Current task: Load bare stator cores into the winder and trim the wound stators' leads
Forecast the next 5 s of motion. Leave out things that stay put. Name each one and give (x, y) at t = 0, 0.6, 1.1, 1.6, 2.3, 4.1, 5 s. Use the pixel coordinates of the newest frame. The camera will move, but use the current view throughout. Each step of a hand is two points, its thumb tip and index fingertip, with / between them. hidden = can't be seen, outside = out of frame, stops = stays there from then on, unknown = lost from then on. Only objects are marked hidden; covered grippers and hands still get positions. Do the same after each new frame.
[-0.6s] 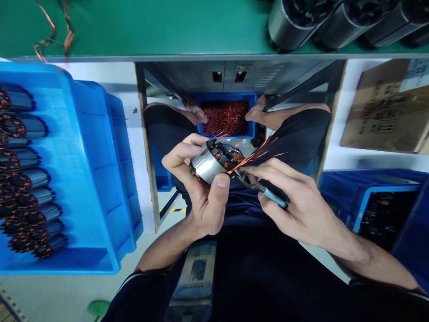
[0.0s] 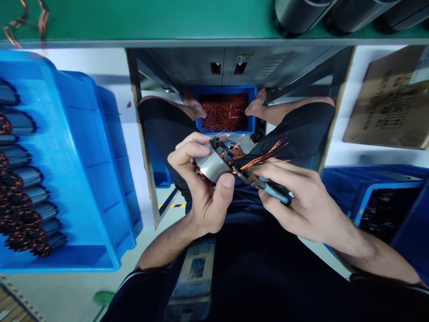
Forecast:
blue-handled wire cutters: (267, 187) (236, 141) (222, 117) (257, 158) (282, 184) (267, 174) (252, 149)
copper-wound stator: hidden (210, 137) (201, 123) (224, 161) (233, 169) (230, 171) (170, 162)
right hand: (242, 191)/(220, 179) (211, 141)/(218, 153) (193, 116)/(204, 127) (221, 178)/(218, 168) (257, 182)/(230, 159) (247, 172)/(224, 150) (229, 156)/(219, 133)

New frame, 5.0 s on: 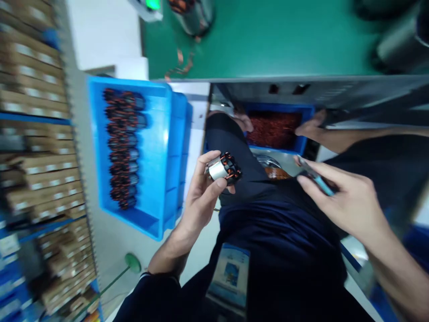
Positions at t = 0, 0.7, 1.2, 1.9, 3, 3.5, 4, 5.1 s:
blue-handled wire cutters: (315, 177) (281, 184) (275, 184) (338, 206) (394, 211) (330, 223) (325, 221) (276, 142)
copper-wound stator: (223, 169) (141, 139) (130, 133) stops
copper-wound stator: (193, 14) (193, 14) (193, 14) (258, 85) (293, 196) (285, 190) (276, 184) (251, 152)
left hand: (207, 179)/(200, 153) (122, 148)/(125, 139) (117, 135)/(110, 127) (261, 98)/(237, 55) (270, 193)/(252, 185) unknown
right hand: (281, 177)/(278, 154) (235, 186)/(227, 166) (254, 188)/(246, 174) (286, 193)/(276, 184) (303, 189)/(299, 186) (297, 215)/(279, 198) (291, 213)/(274, 200) (244, 142)/(248, 150)

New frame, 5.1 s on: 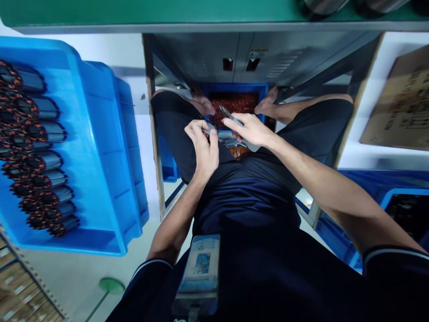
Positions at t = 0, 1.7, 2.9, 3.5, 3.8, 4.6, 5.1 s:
blue-handled wire cutters: (232, 118) (264, 150) (270, 150) (271, 153) (270, 153) (268, 146) (278, 179)
copper-wound stator: (210, 131) (230, 143) (237, 147) (238, 153) (239, 158) (227, 155) (241, 169)
left hand: (199, 128)/(191, 131) (224, 141)/(215, 128) (219, 136)/(219, 127) (217, 152)/(211, 136) (209, 137)/(206, 148) (200, 143)/(194, 146) (234, 194)/(204, 130)
right hand: (202, 121)/(209, 131) (242, 150)/(225, 138) (244, 145)/(227, 128) (249, 153)/(223, 122) (248, 156)/(222, 133) (231, 156)/(218, 138) (232, 190)/(243, 185)

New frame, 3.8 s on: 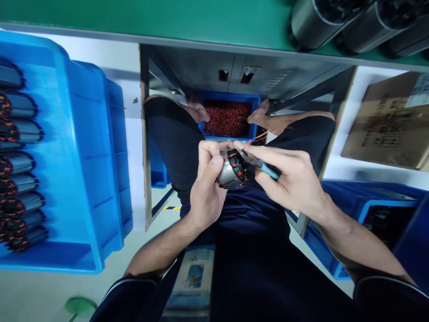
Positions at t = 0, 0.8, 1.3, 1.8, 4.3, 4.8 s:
blue-handled wire cutters: (260, 165) (257, 157) (267, 190) (239, 183) outside outside
copper-wound stator: (231, 168) (218, 165) (231, 179) (64, 162) hidden hidden
left hand: (203, 149)/(200, 159) (193, 154)/(187, 156) (226, 207)/(197, 145) (45, 176)/outside outside outside/(57, 60)
right hand: (240, 167)/(216, 145) (223, 167)/(211, 149) (224, 204)/(235, 197) (212, 197)/(201, 188) (425, 55)/(398, 52) (416, 60)/(392, 50)

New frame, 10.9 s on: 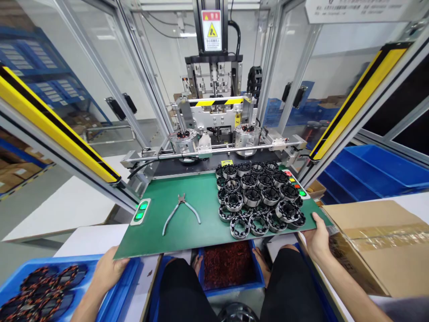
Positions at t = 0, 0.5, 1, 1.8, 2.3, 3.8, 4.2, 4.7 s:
left hand: (110, 254)/(114, 251) (111, 254)/(110, 253) (111, 253)/(114, 248) (113, 254)/(121, 244) (116, 250)/(121, 247) (116, 248)/(119, 247) (114, 251)/(117, 249) unknown

